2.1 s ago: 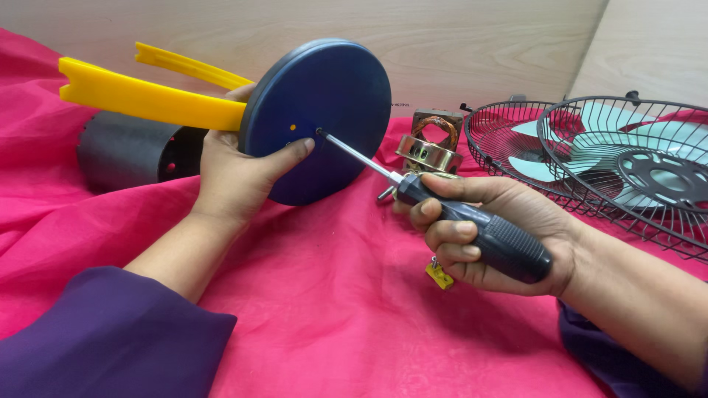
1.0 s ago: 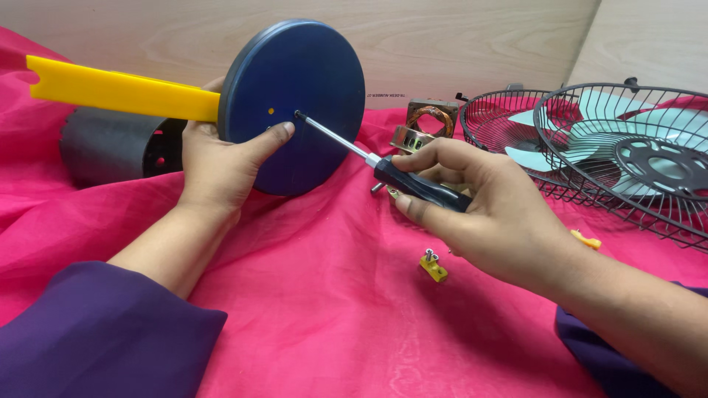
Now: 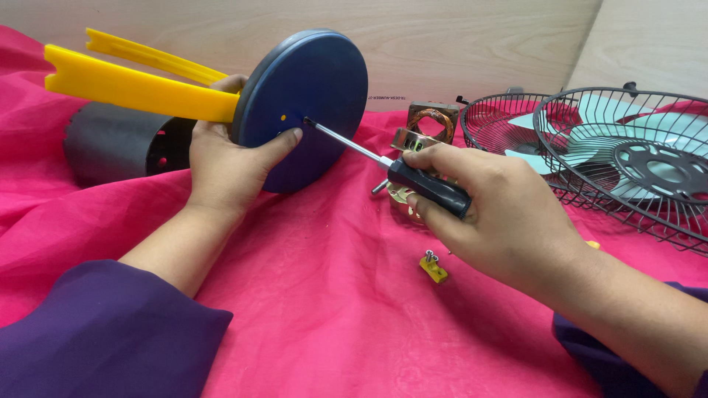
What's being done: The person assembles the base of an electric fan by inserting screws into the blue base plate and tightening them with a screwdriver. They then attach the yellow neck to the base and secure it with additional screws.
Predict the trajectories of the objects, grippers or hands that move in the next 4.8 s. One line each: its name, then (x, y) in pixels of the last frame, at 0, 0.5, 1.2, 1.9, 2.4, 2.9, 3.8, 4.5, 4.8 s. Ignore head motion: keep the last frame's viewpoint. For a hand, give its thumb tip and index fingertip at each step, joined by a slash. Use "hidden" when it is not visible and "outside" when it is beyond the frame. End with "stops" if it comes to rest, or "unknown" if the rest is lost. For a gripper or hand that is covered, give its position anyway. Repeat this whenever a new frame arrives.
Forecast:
black-handled screwdriver: (412, 179) (413, 196) (428, 214) (477, 207) (487, 146) (468, 156) (492, 172) stops
round blue fan base with yellow neck: (277, 111) (277, 113) (311, 147) (321, 170) (327, 176) (324, 177) (324, 177) (336, 177) (329, 174)
long silver bolt: hidden hidden hidden (500, 231) (500, 231) (500, 231) (500, 231) (426, 211) (438, 232)
left hand: (296, 132)/(249, 78) (295, 138)/(259, 81) (317, 163)/(317, 127) (319, 232)/(308, 117) (331, 218)/(321, 116) (301, 188)/(279, 107) (283, 167)/(292, 161) (378, 150)/(331, 117) (352, 181)/(275, 142)
right hand: (412, 205)/(413, 164) (426, 181)/(403, 195) (425, 214)/(416, 202) (479, 213)/(471, 188) (500, 168)/(487, 130) (478, 188)/(460, 163) (472, 195)/(475, 185) (437, 221)/(425, 201) (434, 247)/(422, 231)

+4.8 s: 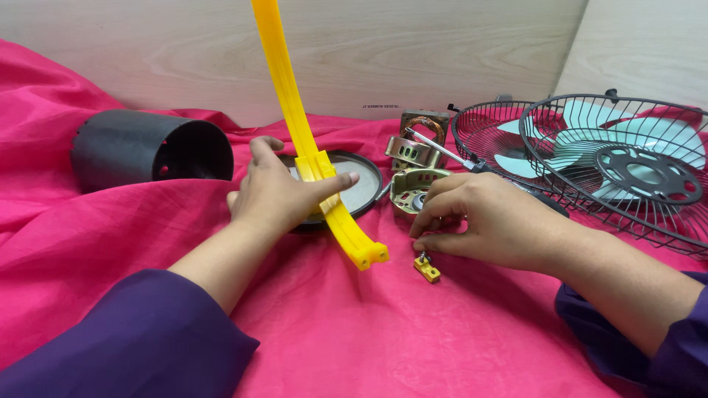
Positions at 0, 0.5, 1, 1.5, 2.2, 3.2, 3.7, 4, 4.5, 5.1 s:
round blue fan base with yellow neck: (322, 179) (315, 182) (292, 181) (302, 179) (307, 179) (303, 177) (307, 176) (307, 175) (310, 174) (313, 179)
thin silver screw: hidden hidden hidden hidden (471, 234) (301, 196) (303, 193) (306, 190) (307, 193) (309, 197)
left hand: (344, 186)/(268, 149) (316, 191)/(296, 156) (267, 188)/(268, 147) (283, 177)/(279, 143) (290, 182)/(278, 151) (288, 197)/(277, 171) (292, 196)/(282, 173) (294, 196)/(281, 173) (298, 197)/(283, 177) (299, 203)/(283, 178)
right hand: (424, 248)/(412, 233) (424, 234)/(409, 222) (423, 223)/(417, 209) (469, 231)/(452, 217) (464, 224)/(457, 217) (314, 211)/(313, 203) (317, 202)/(312, 191) (315, 195)/(318, 187) (309, 199)/(310, 188) (311, 208)/(326, 158)

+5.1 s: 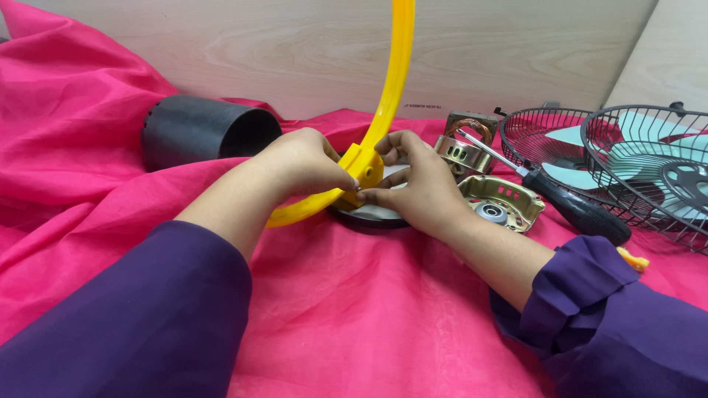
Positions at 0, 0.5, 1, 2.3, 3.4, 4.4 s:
black-handled screwdriver: (540, 184) (540, 184) (540, 184) (493, 128) (454, 211) (461, 208)
left hand: (351, 193)/(335, 169) (362, 201)/(332, 173) (342, 188)/(328, 160) (351, 170)/(334, 155) (357, 174)/(331, 163) (344, 170)/(332, 165)
right hand: (362, 199)/(381, 151) (373, 184)/(384, 145) (453, 121)/(443, 105) (480, 151)/(466, 114) (430, 222)/(444, 194) (447, 221)/(450, 180)

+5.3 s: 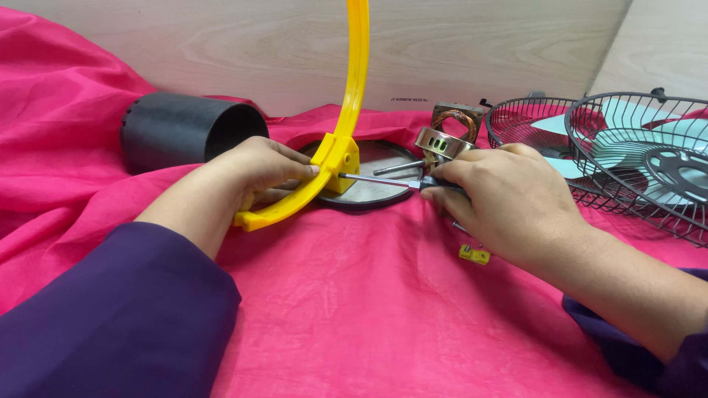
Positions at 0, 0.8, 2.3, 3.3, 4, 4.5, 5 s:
black-handled screwdriver: (438, 187) (445, 180) (450, 178) (446, 183) (443, 186) (445, 173) (445, 179)
right hand: (426, 195)/(444, 182) (432, 189)/(450, 173) (439, 194)/(452, 167) (434, 194)/(457, 174) (435, 190)/(446, 178) (435, 187)/(451, 163) (436, 199)/(450, 164)

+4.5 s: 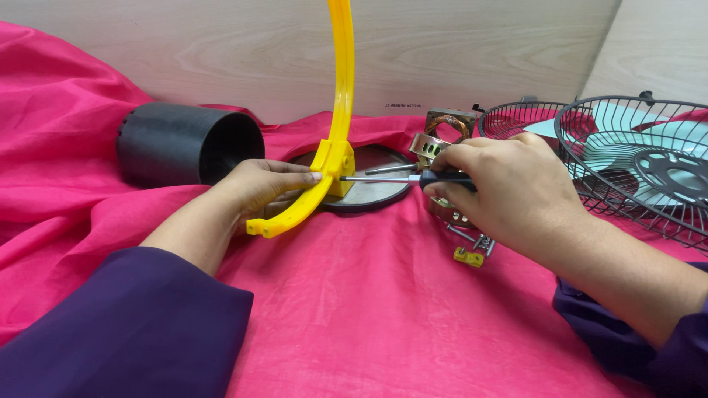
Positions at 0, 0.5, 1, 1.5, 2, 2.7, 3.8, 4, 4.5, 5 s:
right hand: (429, 194)/(443, 170) (430, 205)/(443, 170) (425, 212)/(435, 170) (431, 194)/(451, 189) (425, 207)/(439, 180) (429, 203)/(439, 179) (427, 208)/(432, 167) (432, 206)/(437, 173) (427, 203)/(441, 180) (433, 195)/(449, 182)

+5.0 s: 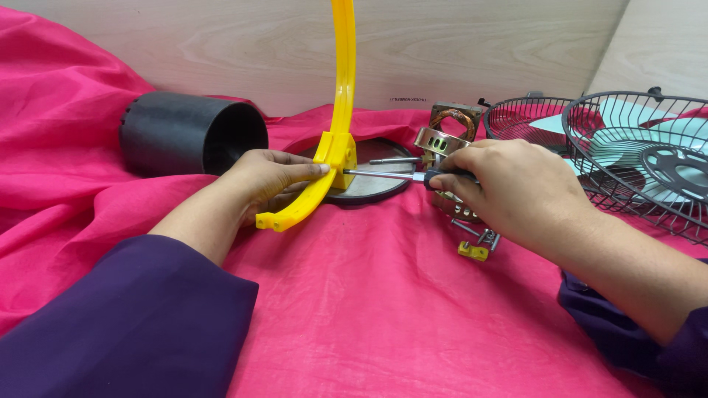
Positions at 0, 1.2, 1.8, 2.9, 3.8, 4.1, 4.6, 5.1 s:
right hand: (437, 188)/(454, 174) (434, 196)/(448, 172) (435, 197)/(445, 172) (429, 212)/(436, 162) (434, 200)/(447, 170) (432, 185)/(453, 186) (433, 194)/(452, 175) (440, 202)/(448, 167)

